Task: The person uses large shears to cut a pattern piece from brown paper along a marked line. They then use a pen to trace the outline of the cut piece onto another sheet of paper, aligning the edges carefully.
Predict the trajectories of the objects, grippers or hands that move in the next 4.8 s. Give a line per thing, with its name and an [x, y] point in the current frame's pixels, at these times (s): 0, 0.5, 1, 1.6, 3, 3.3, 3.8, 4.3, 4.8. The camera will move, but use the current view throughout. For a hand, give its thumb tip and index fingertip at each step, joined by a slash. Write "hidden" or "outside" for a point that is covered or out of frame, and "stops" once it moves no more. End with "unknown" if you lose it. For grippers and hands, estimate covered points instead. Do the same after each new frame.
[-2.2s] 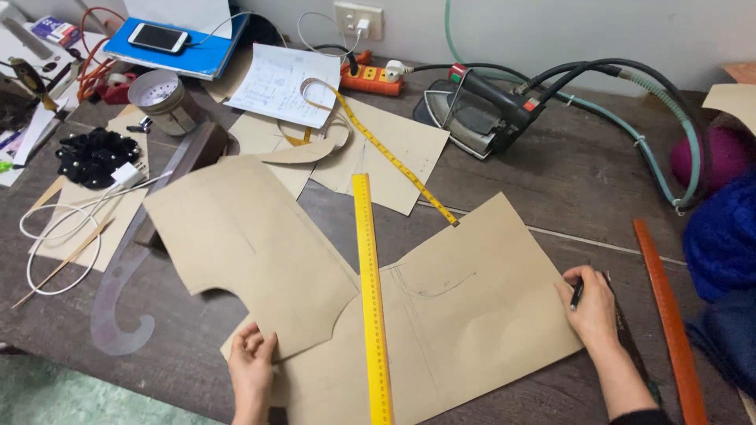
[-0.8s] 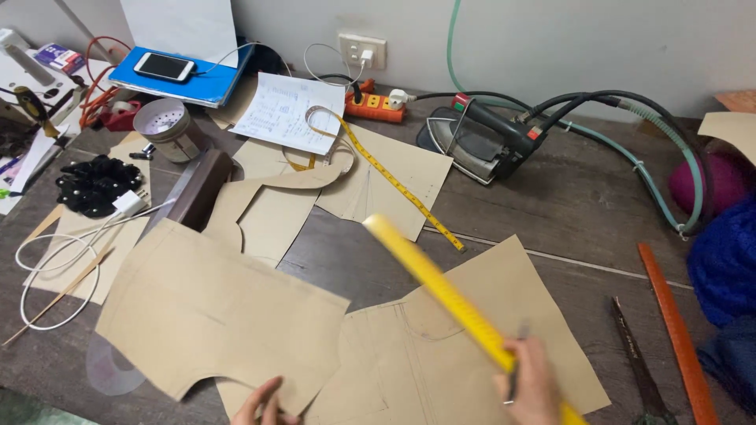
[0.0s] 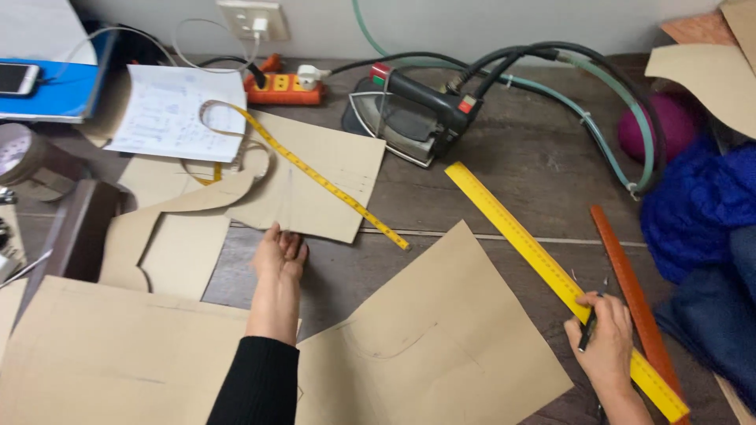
yellow ruler: [560, 283] [549, 275] stops
black pen: [591, 321] [593, 314] [501, 334] [476, 363] [465, 374] [471, 362] stops
cream bodice pattern piece with dart lines: [307, 177] [284, 241] outside outside outside [346, 420] stops
left hand: [278, 224]/[281, 226] [236, 244]/[230, 242] outside [263, 370]/[270, 371] [319, 368]/[326, 348] [329, 348]/[335, 333] [331, 344]/[337, 329] [335, 348]/[338, 331] [338, 349]/[337, 330]
right hand: [577, 321]/[580, 302] [577, 300]/[573, 291] [487, 339]/[471, 313] [452, 365]/[457, 353] [443, 367]/[442, 362] [452, 356]/[449, 352] [453, 356]/[446, 351] [452, 356]/[445, 352] [452, 352]/[443, 346]

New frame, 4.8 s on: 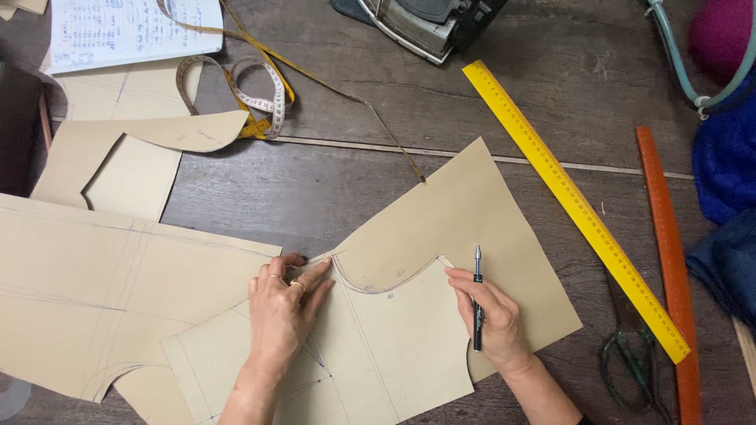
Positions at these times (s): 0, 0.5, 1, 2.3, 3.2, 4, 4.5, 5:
left hand: [327, 282]/[327, 261] [328, 282]/[327, 262] [328, 282]/[327, 262] [328, 303]/[335, 275] [355, 316]/[338, 282] [320, 262]/[312, 262] stops
right hand: [460, 290]/[450, 284] [458, 291]/[449, 283] [459, 291]/[448, 282] [444, 294]/[445, 285] [459, 294]/[451, 291] stops

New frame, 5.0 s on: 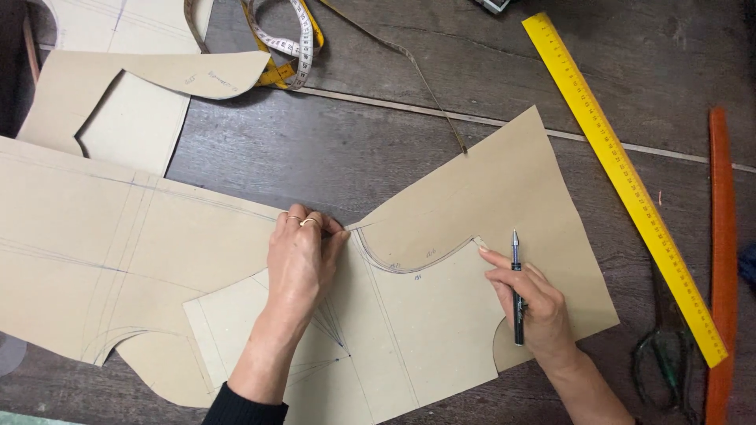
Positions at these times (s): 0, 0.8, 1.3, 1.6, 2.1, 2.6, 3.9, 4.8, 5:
black pen: [516, 289] [517, 291] [518, 291] [517, 292] [497, 284] [442, 272] [401, 282] [421, 278] [431, 276]
left hand: [343, 232]/[333, 234] [358, 299]/[371, 258] [373, 318]/[414, 281] [389, 314]/[428, 282] [388, 312]/[430, 281] [376, 305]/[396, 271] [368, 311]/[375, 272] [366, 316]/[405, 285] [372, 316]/[411, 284]
right hand: [493, 279]/[488, 276] [493, 281]/[488, 278] [496, 280]/[490, 277] [494, 281]/[488, 278] [475, 269]/[455, 247] [423, 275]/[413, 256] [389, 283]/[376, 271] [403, 282]/[395, 276] [411, 280]/[406, 277]

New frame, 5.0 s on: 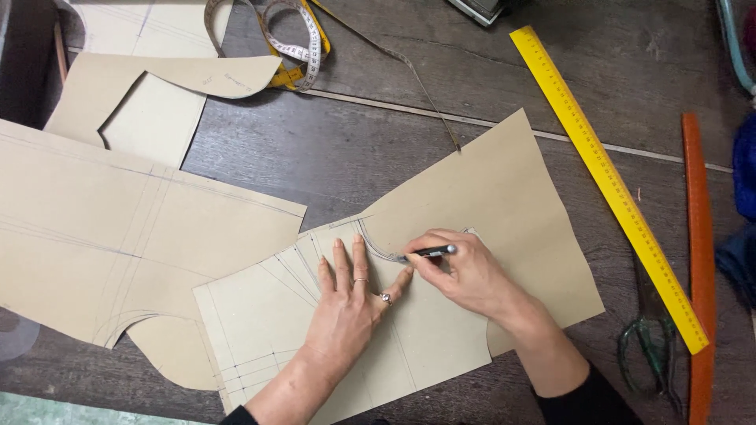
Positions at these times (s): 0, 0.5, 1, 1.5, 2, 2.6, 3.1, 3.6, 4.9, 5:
black pen: [429, 253] [447, 248] [460, 240] [488, 226] [506, 216] [488, 227] [475, 232] [442, 236] [347, 210] [348, 204]
left hand: [373, 298]/[411, 266] [396, 294]/[431, 266] [399, 280]/[442, 258] [403, 271]/[446, 251] [406, 267]/[450, 248] [407, 267]/[448, 248] [408, 266]/[444, 249] [396, 276]/[433, 256] [412, 276]/[393, 243] [409, 277]/[406, 247]
right hand: [411, 256]/[406, 254] [428, 257]/[423, 253] [439, 248]/[440, 247] [469, 234]/[465, 231] [486, 222]/[483, 220] [473, 229]/[470, 227] [461, 235]/[461, 232] [433, 244]/[435, 241] [343, 228]/[352, 229] [343, 222]/[347, 223]

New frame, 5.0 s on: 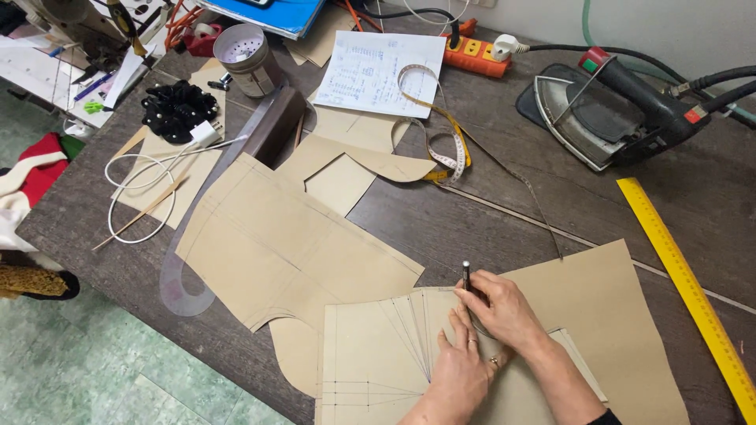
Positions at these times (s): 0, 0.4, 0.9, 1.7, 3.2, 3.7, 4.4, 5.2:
black pen: [467, 279] [471, 275] [477, 276] [511, 321] [501, 316] [611, 368] [642, 333] [642, 333]
left hand: [497, 362]/[497, 334] [489, 359]/[497, 347] [481, 363]/[494, 343] [474, 360]/[477, 325] [463, 347]/[470, 329] [483, 369]/[466, 344] [464, 342]/[466, 334] [461, 359]/[460, 319]
right hand: [460, 292]/[460, 294] [463, 288]/[463, 289] [470, 284]/[469, 286] [504, 313]/[495, 307] [499, 308]/[491, 300] [625, 375]/[611, 337] [527, 398]/[504, 366] [481, 391]/[487, 366]

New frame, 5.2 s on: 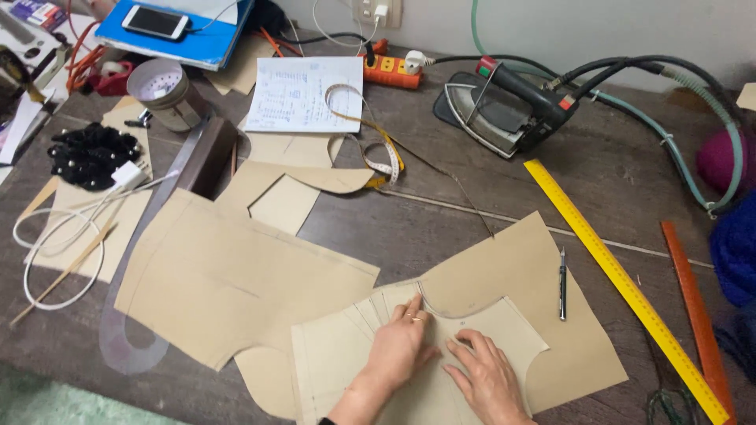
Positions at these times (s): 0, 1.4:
long dark brown weight block: [198, 169] [374, 323]
left hand: [426, 344]/[418, 308] [366, 318]/[389, 324]

